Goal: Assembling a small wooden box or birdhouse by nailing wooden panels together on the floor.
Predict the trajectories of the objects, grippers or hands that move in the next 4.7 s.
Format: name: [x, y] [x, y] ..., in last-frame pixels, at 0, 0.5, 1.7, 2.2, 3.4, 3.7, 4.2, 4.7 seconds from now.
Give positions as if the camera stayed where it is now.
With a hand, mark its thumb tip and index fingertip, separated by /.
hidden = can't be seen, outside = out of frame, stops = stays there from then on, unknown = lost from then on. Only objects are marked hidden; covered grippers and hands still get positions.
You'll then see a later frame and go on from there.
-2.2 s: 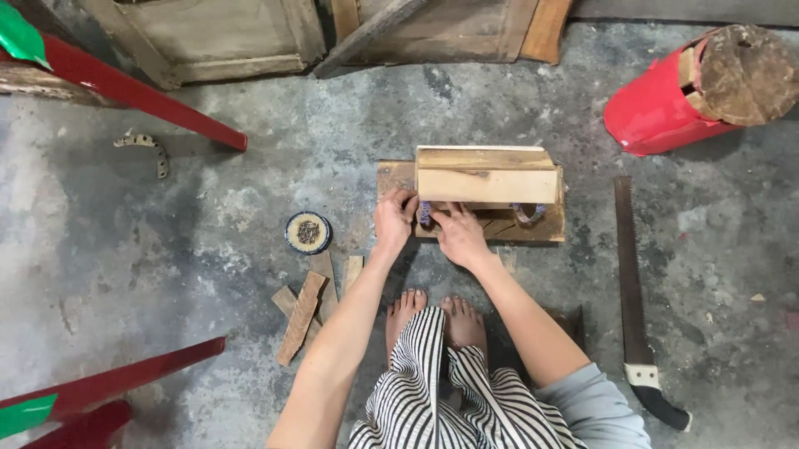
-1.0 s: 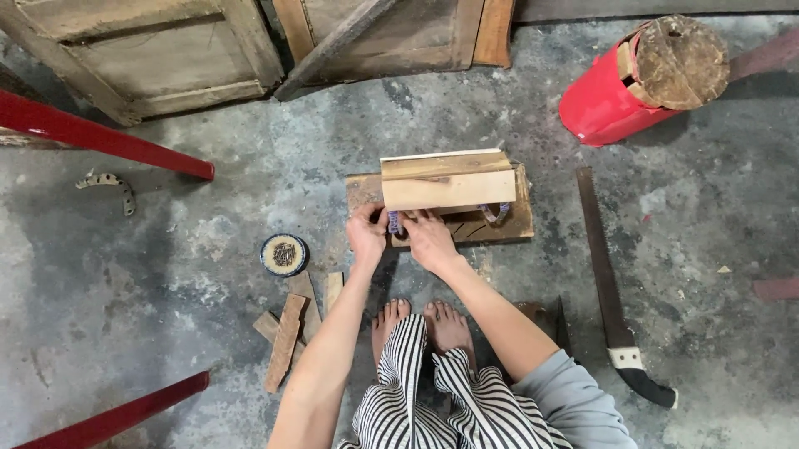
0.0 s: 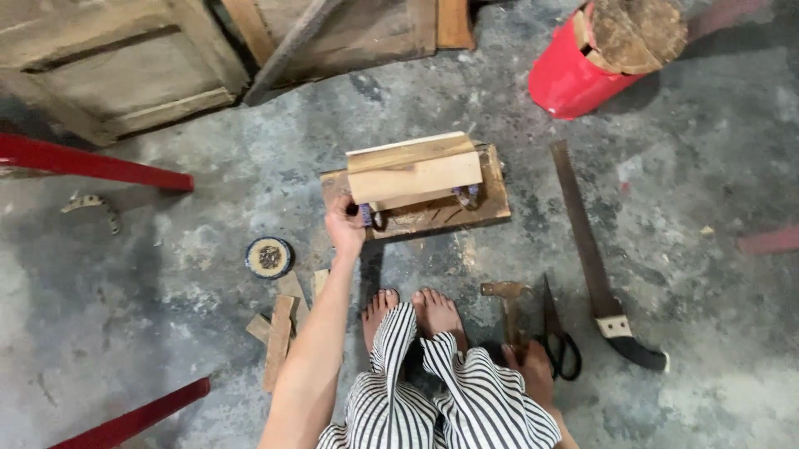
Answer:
wooden-handled hammer: [512, 319] [510, 321] [352, 227] [363, 226] [356, 226] [362, 229] [365, 226] [370, 225]
right hand: [507, 354]/[520, 352] [518, 361]/[533, 348] [403, 254]/[413, 233] [410, 250]/[423, 230] [406, 251]/[418, 228] [408, 250]/[420, 229] stops

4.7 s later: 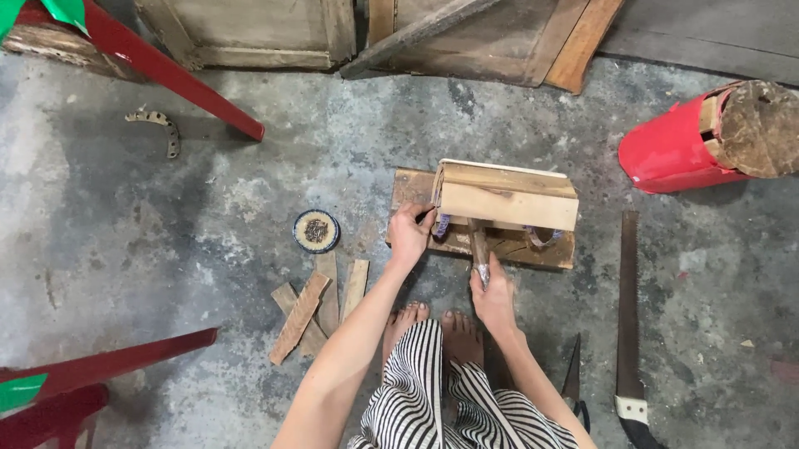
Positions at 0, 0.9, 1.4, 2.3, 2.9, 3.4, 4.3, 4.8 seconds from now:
wooden-handled hammer: [478, 243] [481, 248] [463, 245] stops
left hand: [432, 213]/[433, 209] [437, 240]/[437, 225] stops
right hand: [474, 275]/[490, 255] [475, 276]/[492, 257] [464, 273]/[479, 251] stops

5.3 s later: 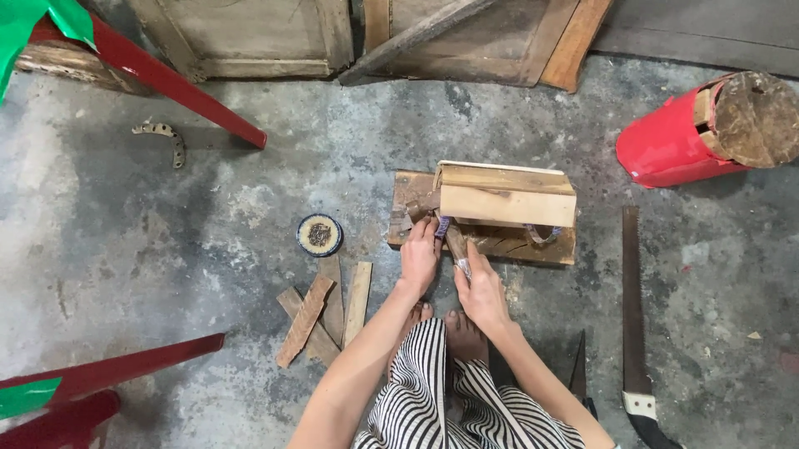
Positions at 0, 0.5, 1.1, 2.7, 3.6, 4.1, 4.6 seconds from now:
wooden-handled hammer: [454, 241] [457, 244] [456, 241] hidden [546, 380] stops
left hand: [437, 239]/[437, 223] [438, 240]/[437, 222] [438, 239]/[438, 223] [437, 239]/[437, 227] [433, 168]/[441, 182] [434, 171]/[442, 176] [424, 174]/[430, 177]

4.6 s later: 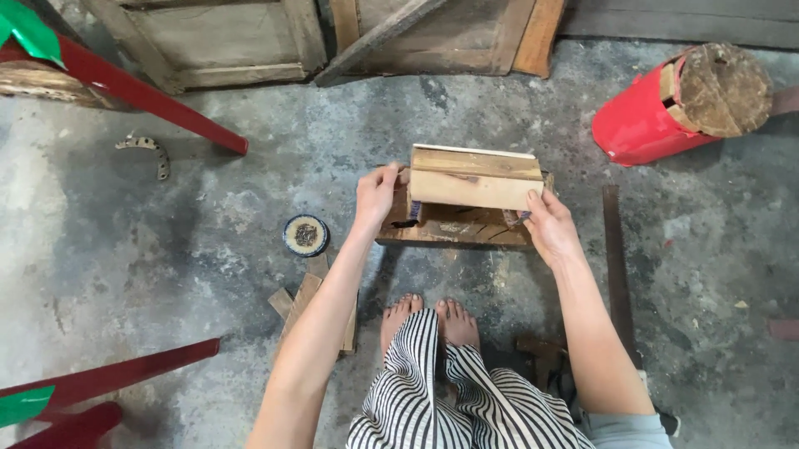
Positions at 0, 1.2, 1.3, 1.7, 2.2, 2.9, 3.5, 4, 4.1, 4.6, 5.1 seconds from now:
left hand: [395, 168]/[403, 170] [397, 190]/[402, 187] [397, 190]/[401, 186] [401, 191]/[404, 187] [406, 187]/[403, 187] [405, 196]/[402, 186] [404, 201]/[404, 189] [400, 201]/[400, 188] [399, 201]/[400, 188] [403, 199]/[403, 190] [396, 198]/[393, 189]
right hand: [530, 193]/[530, 181] [539, 187]/[532, 177] [540, 188]/[534, 177] [548, 187]/[541, 179] [545, 185]/[540, 179] [542, 184]/[538, 179] [546, 180]/[539, 173] [537, 176]/[531, 166] [537, 176]/[531, 167] [530, 181]/[525, 172] [543, 179]/[531, 178]

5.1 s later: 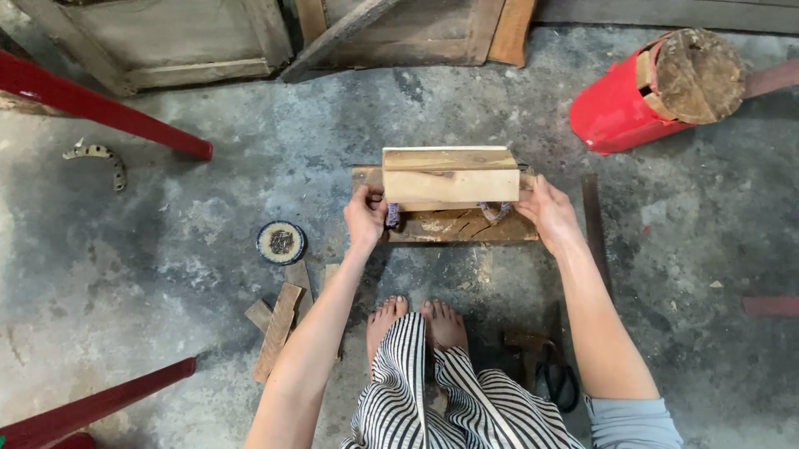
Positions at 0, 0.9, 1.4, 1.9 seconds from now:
right hand: [536, 178]/[523, 177] [500, 203]/[503, 199] stops

